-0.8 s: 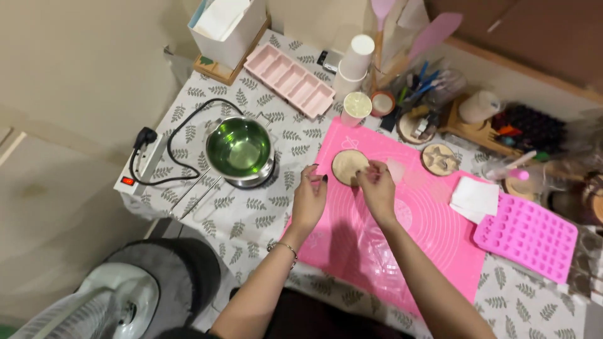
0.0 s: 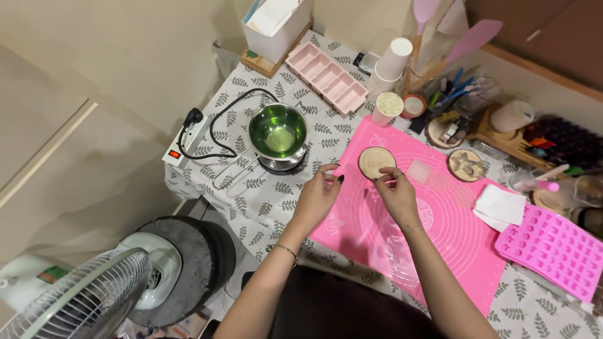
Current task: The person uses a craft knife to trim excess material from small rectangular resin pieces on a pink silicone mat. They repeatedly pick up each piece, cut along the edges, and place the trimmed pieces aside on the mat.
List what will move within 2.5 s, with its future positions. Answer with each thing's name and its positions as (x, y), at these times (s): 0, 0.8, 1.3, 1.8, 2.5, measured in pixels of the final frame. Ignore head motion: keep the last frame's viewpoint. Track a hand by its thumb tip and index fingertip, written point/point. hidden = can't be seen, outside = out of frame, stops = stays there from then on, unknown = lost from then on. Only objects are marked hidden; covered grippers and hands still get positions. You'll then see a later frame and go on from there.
left hand: (338, 184)/(335, 169) (292, 148)/(293, 142) (253, 188)/(253, 188) (309, 259)/(306, 258) (374, 243)/(383, 218)
right hand: (378, 181)/(382, 172) (398, 189)/(398, 180) (385, 190)/(387, 185) (330, 272)/(328, 242) (392, 248)/(408, 230)

